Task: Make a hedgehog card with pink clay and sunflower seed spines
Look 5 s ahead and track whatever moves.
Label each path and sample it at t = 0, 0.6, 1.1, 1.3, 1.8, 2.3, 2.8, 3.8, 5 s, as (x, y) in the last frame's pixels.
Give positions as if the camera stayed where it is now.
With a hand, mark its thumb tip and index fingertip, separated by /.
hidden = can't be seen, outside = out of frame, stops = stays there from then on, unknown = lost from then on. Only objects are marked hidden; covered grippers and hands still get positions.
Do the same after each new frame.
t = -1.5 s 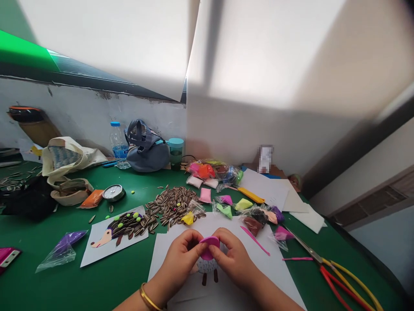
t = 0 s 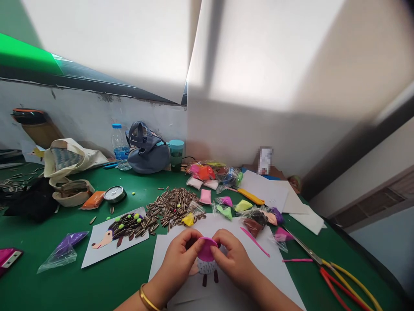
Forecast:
left hand: (206, 240)/(204, 242) (208, 242)/(208, 240) (209, 244)/(207, 245) (209, 244)/(207, 245) (209, 245)/(208, 245) (209, 245)/(209, 250) (208, 244)/(207, 246) (209, 246)/(209, 247) (208, 242)/(206, 235)
right hand: (212, 247)/(212, 252) (213, 245)/(214, 253) (206, 250)/(208, 254) (205, 252)/(206, 253) (206, 251)/(206, 255) (205, 253)/(204, 255) (206, 254)/(206, 257) (208, 250)/(208, 257) (213, 240)/(211, 246)

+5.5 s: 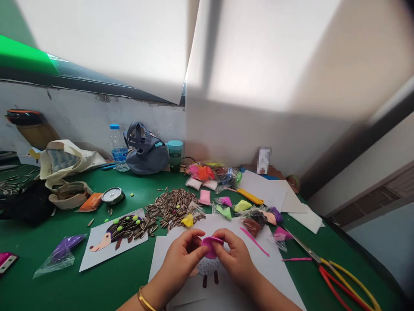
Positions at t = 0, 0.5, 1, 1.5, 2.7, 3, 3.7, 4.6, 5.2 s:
pink clay disc: (212, 246) (209, 253) (211, 247) (210, 242) (205, 243) (204, 251) (205, 249) (206, 249) (204, 254)
left hand: (211, 246)/(208, 240) (209, 243)/(208, 251) (208, 245)/(207, 245) (208, 246)/(205, 240) (203, 239)/(203, 239) (208, 245)/(209, 250) (208, 247)/(205, 242) (206, 241)/(206, 244) (206, 243)/(205, 243)
right hand: (213, 242)/(211, 244) (211, 245)/(210, 248) (210, 247)/(208, 243) (212, 241)/(210, 240) (210, 248)/(208, 227) (208, 252)/(206, 229) (210, 246)/(208, 242) (211, 245)/(208, 248) (208, 251)/(209, 258)

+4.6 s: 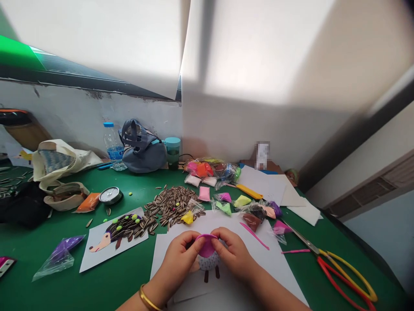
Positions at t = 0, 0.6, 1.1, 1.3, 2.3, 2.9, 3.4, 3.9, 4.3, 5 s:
right hand: (211, 241)/(208, 244) (208, 248)/(209, 254) (206, 249)/(208, 251) (205, 249)/(207, 253) (211, 240)/(209, 242) (211, 241)/(209, 244) (209, 246)/(209, 249) stops

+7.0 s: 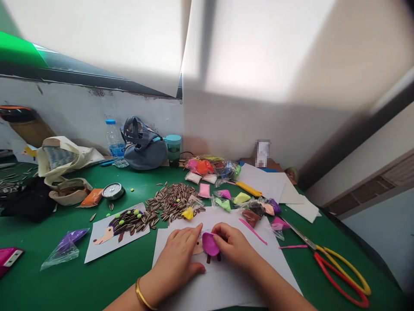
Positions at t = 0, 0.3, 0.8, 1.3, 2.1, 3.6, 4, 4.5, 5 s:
left hand: (201, 268)/(205, 227) (201, 267)/(205, 229) (201, 267)/(205, 234) (199, 269)/(210, 247) stops
right hand: (215, 237)/(212, 239) (217, 237)/(214, 237) (214, 235)/(212, 237) (215, 233)/(211, 233) (220, 232)/(214, 229) (212, 242)/(203, 238) (215, 240)/(204, 234) (214, 241)/(203, 234) (219, 238)/(208, 232)

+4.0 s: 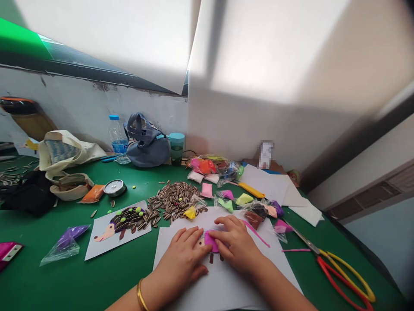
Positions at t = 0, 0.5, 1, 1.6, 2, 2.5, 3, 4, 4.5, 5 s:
left hand: (202, 269)/(211, 247) (202, 269)/(212, 247) (200, 270)/(212, 247) (201, 270)/(212, 248) (200, 269)/(212, 247) (199, 269)/(212, 247) (201, 269)/(209, 241) (205, 267)/(208, 239) (202, 267)/(208, 240) (202, 265)/(209, 236)
right hand: (217, 240)/(207, 234) (216, 242)/(206, 234) (222, 239)/(211, 233) (220, 238)/(209, 230) (221, 236)/(211, 229) (225, 231)/(216, 223) (257, 172)/(254, 170) (255, 167)/(259, 166) unknown

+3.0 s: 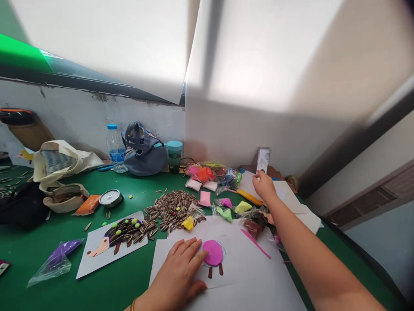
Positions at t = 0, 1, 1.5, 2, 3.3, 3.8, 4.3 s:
left hand: (200, 284)/(208, 253) (204, 283)/(207, 252) (201, 283)/(207, 253) (201, 280)/(208, 248) stops

